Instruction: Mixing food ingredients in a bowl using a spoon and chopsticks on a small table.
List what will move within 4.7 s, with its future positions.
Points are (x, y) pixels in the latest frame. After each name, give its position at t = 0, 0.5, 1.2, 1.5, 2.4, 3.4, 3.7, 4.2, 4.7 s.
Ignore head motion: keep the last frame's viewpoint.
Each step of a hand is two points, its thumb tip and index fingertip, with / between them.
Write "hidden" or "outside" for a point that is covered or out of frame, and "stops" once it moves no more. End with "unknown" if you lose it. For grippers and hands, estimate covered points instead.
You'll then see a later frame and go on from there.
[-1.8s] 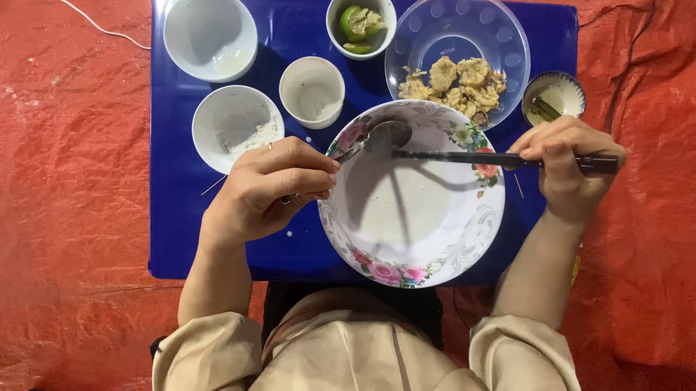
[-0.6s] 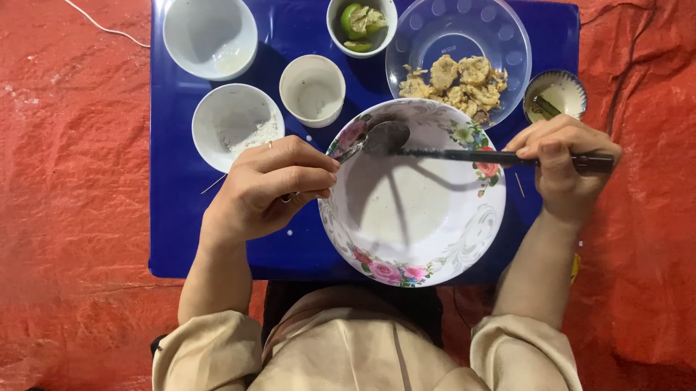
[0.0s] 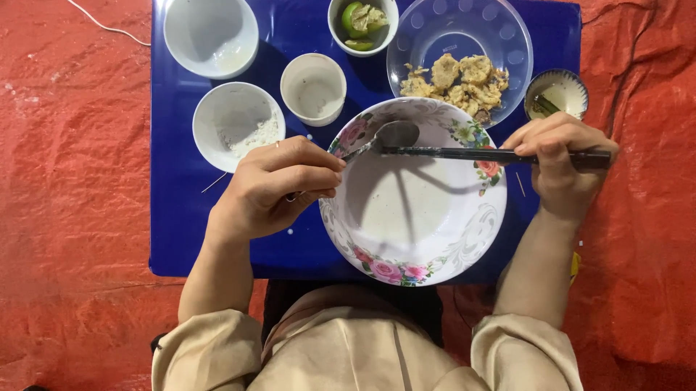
metal spoon: (359, 152) (356, 176) (391, 177) (388, 169) (368, 158) (392, 166) (350, 183) (365, 157) (351, 182)
pair of black chopsticks: (495, 155) (526, 171) (570, 162) (564, 158) (568, 144) (565, 144) (566, 147) stops
left hand: (330, 187)/(335, 186) (335, 190)/(336, 184) (367, 181)/(362, 175) (371, 183)/(364, 179) (342, 149)/(334, 147) (372, 163)/(370, 159) (330, 149)/(320, 158) (321, 144)/(317, 141) (337, 156)/(324, 165)
right hand: (542, 141)/(529, 154) (568, 138)/(554, 159) (659, 119)/(619, 153) (680, 135)/(629, 152) (680, 119)/(627, 141) (681, 120)/(646, 132) (666, 118)/(619, 138) (672, 122)/(622, 144) (658, 121)/(612, 142)

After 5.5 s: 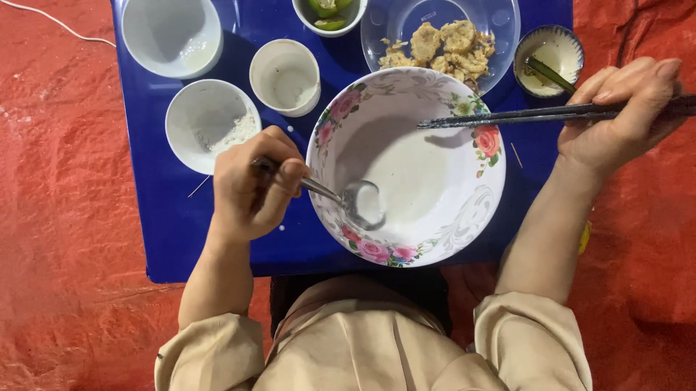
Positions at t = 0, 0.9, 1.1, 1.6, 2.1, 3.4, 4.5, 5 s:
metal spoon: (322, 190) (313, 186) (356, 196) (357, 148) (329, 194) (367, 180) (378, 158) (297, 177)
left hand: (304, 162)/(298, 173) (284, 144)/(280, 157) (343, 177)/(336, 181) (334, 156)/(328, 153) (309, 154)/(307, 167) (348, 157)/(338, 154) (350, 167)/(351, 163) (269, 142)/(256, 164)

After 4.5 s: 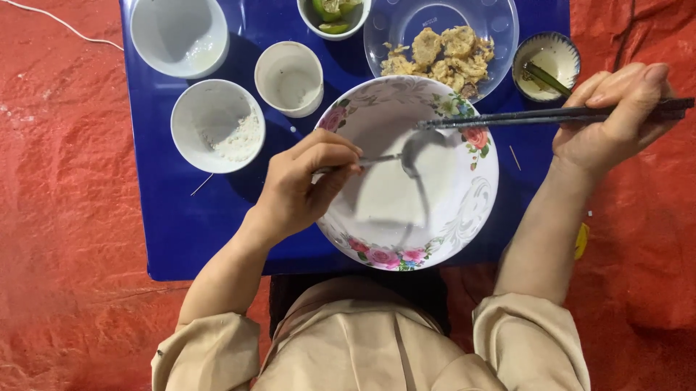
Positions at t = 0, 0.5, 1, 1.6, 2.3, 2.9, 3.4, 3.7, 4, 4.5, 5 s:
metal spoon: (381, 159) (301, 176) (358, 156) (353, 141) (321, 164) (356, 196) (305, 148) (365, 150) (361, 187) (347, 194) (338, 148)
left hand: (353, 167)/(354, 162) (275, 142)/(262, 162) (332, 150)/(326, 148) (321, 132)/(313, 134) (285, 126)/(279, 135) (334, 177)/(332, 179) (278, 130)/(271, 139) (342, 157)/(338, 152) (335, 167)/(331, 170) (324, 179)/(324, 177) (314, 161)/(315, 162)
right hand: (659, 78)/(612, 105) (663, 76)/(615, 105) (665, 74)/(619, 102) (666, 73)/(617, 104) (659, 75)/(614, 105) (658, 75)/(613, 105) (656, 74)/(613, 105) (656, 75)/(612, 103) (660, 76)/(615, 108) (676, 72)/(629, 101) (668, 70)/(622, 103)

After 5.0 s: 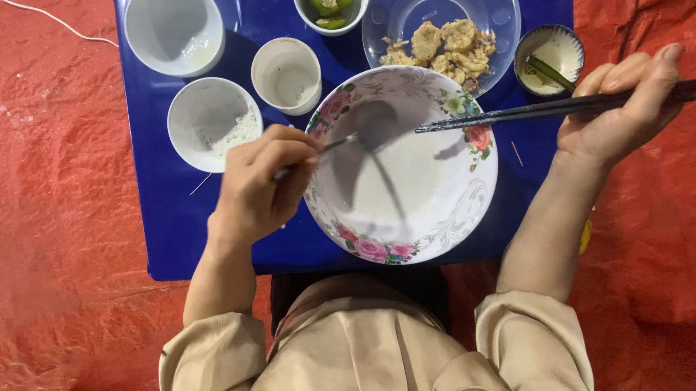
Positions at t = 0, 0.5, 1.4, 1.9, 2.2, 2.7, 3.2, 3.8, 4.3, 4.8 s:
metal spoon: (337, 144) (336, 200) (331, 194) (339, 147) (309, 180) (380, 162) (300, 175) (353, 143) (334, 194) (314, 154)
left hand: (313, 158)/(313, 160) (320, 171)/(312, 182) (311, 159)/(305, 172) (317, 150)/(313, 156) (284, 149)/(275, 168) (360, 188)/(353, 182) (272, 141)/(261, 159) (335, 156)/(326, 154) (317, 165)/(309, 168) (300, 147)/(291, 156)

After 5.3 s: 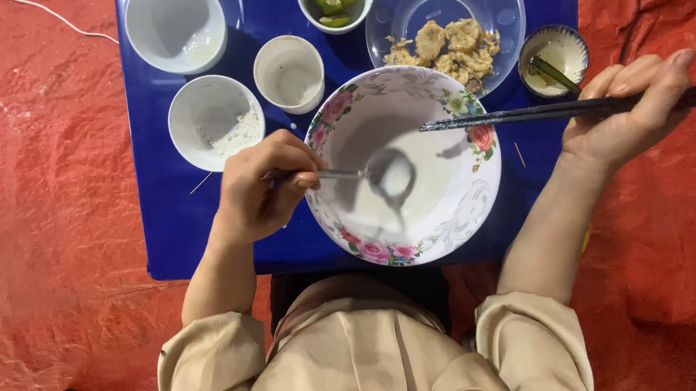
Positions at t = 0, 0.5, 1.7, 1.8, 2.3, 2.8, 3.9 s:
metal spoon: (341, 175) (350, 142) (335, 138) (334, 138) (339, 143) (336, 143) (326, 147)
pair of black chopsticks: (559, 110) (553, 116) (542, 121) (543, 121) (504, 129) (510, 123) (506, 118)
left hand: (322, 177)/(309, 173) (304, 180)/(304, 175) (303, 165)/(296, 160) (302, 164)/(297, 161) (316, 165)/(310, 160) (313, 161)/(305, 156) (303, 154)/(294, 153)
right hand: (687, 66)/(636, 98) (691, 90)/(638, 111) (642, 100)/(593, 111) (652, 102)/(600, 108) (550, 119)/(540, 123) (574, 117)/(549, 119) (542, 117)/(528, 112)

